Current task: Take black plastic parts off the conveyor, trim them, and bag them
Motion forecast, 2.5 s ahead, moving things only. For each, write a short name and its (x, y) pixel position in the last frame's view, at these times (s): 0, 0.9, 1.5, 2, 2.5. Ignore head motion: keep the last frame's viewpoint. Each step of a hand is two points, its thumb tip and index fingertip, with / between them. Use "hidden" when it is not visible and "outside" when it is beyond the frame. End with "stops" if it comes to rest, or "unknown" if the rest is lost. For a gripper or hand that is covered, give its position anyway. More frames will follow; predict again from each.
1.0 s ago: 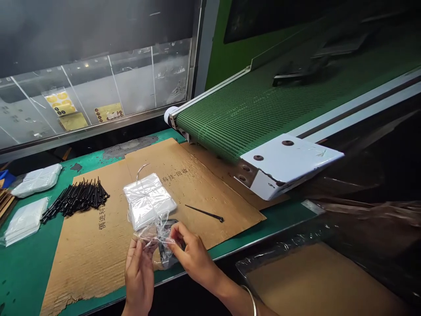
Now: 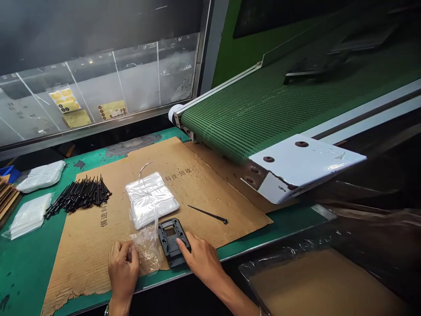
black plastic part: (174, 241) (198, 267) (165, 259) (157, 242) (164, 252)
clear plastic bag: (146, 247) (152, 250) (153, 239) (154, 238) (167, 253)
left hand: (131, 246)/(134, 247) (135, 246)/(137, 239) (146, 254)/(147, 239) (169, 262)/(175, 251) (177, 298)/(185, 295)
right hand: (179, 239)/(185, 248) (186, 262)/(181, 271) (175, 259)/(174, 253) (175, 245)/(176, 231) (173, 246)/(175, 242)

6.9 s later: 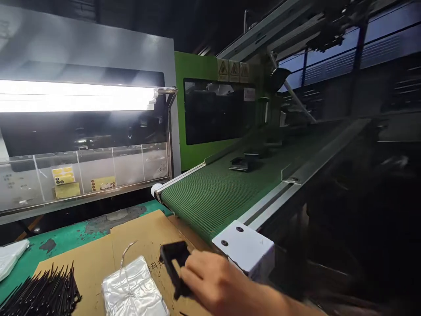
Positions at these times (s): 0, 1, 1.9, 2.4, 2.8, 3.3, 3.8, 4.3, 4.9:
black plastic part: (176, 266) outside outside outside outside outside outside outside outside
right hand: (188, 272)/(187, 279) outside outside outside outside outside outside outside outside

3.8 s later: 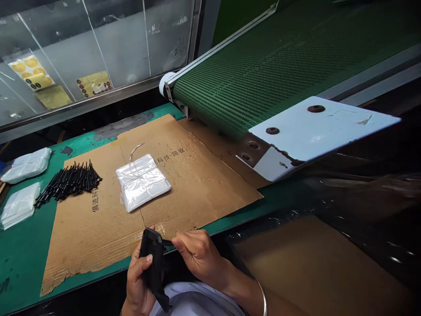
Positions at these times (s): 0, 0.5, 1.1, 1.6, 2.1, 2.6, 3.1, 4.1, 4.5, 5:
black plastic part: (154, 266) (161, 286) (153, 269) (166, 231) (154, 270) (145, 265) (154, 268) (127, 275) (132, 255) (144, 235)
thin black trimming tool: (170, 241) (166, 252) hidden hidden (160, 254) (160, 303) (176, 251) (192, 197) stops
left hand: (153, 256)/(151, 234) (153, 286)/(152, 257) (148, 256)/(148, 237) (132, 237)/(142, 220) (147, 249)/(144, 228) (144, 245)/(145, 228) (145, 250)/(139, 224) (141, 251)/(147, 237) (138, 243)/(139, 234) (161, 259)/(173, 247)
right hand: (174, 237)/(181, 255) (169, 249)/(176, 267) (187, 267)/(192, 285) (175, 235)/(175, 240) (168, 251)/(177, 263) (166, 296)/(182, 293) (166, 257)/(172, 272) (195, 198)/(197, 197) (150, 284)/(142, 256) (141, 199)/(141, 200)

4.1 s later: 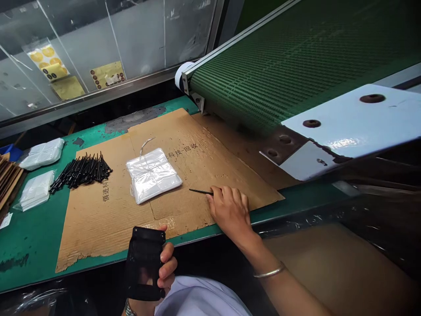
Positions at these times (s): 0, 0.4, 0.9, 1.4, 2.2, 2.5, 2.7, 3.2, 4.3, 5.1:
black plastic part: (145, 262) (149, 244) (161, 226) (161, 226) (161, 226) (161, 226) (161, 226) (161, 226) (161, 226) (149, 267)
clear plastic bag: hidden hidden hidden hidden (144, 195) (150, 222) (144, 229) (166, 212) (146, 231) (151, 216)
left hand: (152, 242)/(159, 229) (149, 234)/(150, 226) (172, 251)/(184, 241) (153, 240)/(161, 230) (140, 200)/(123, 178) (138, 209)/(144, 208) (136, 217)/(142, 211) (155, 236)/(155, 237) (130, 231)/(136, 220) (130, 218)/(132, 213)
right hand: (208, 194)/(211, 193) (163, 274)/(155, 246) (153, 192)/(152, 193) (145, 186)/(148, 188) (132, 190)/(141, 196) (151, 209)/(150, 222) (162, 233)/(170, 234) (158, 243)/(173, 242) (150, 241)/(149, 237) (162, 244)/(168, 256)

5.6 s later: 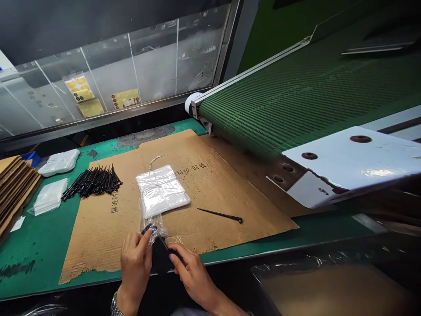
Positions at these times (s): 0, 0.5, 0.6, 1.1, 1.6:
black plastic part: (159, 250) (158, 235) (159, 236) (160, 239) (137, 245)
clear plastic bag: (153, 230) (159, 234) (163, 237) (173, 249) (153, 263)
left hand: (149, 242)/(152, 231) (187, 268)/(191, 257) (189, 274)/(195, 261) (180, 299)/(181, 274) (138, 243)/(139, 243)
right hand: (170, 255)/(165, 253) (177, 237)/(179, 225) (176, 235)/(178, 225) (172, 241)/(174, 236) (169, 258)/(172, 275)

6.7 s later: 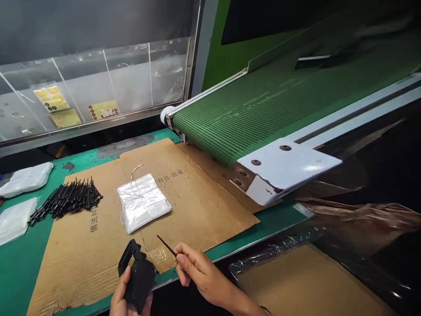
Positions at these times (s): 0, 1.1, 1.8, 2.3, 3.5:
black plastic part: hidden (139, 275) (142, 276) (151, 299) (155, 296)
thin black trimming tool: (171, 250) (159, 279) (157, 300) (168, 279) hidden
right hand: (175, 251)/(179, 265) (163, 276)/(171, 294) (161, 295)/(168, 311) (173, 286)/(181, 300) (169, 307)/outside

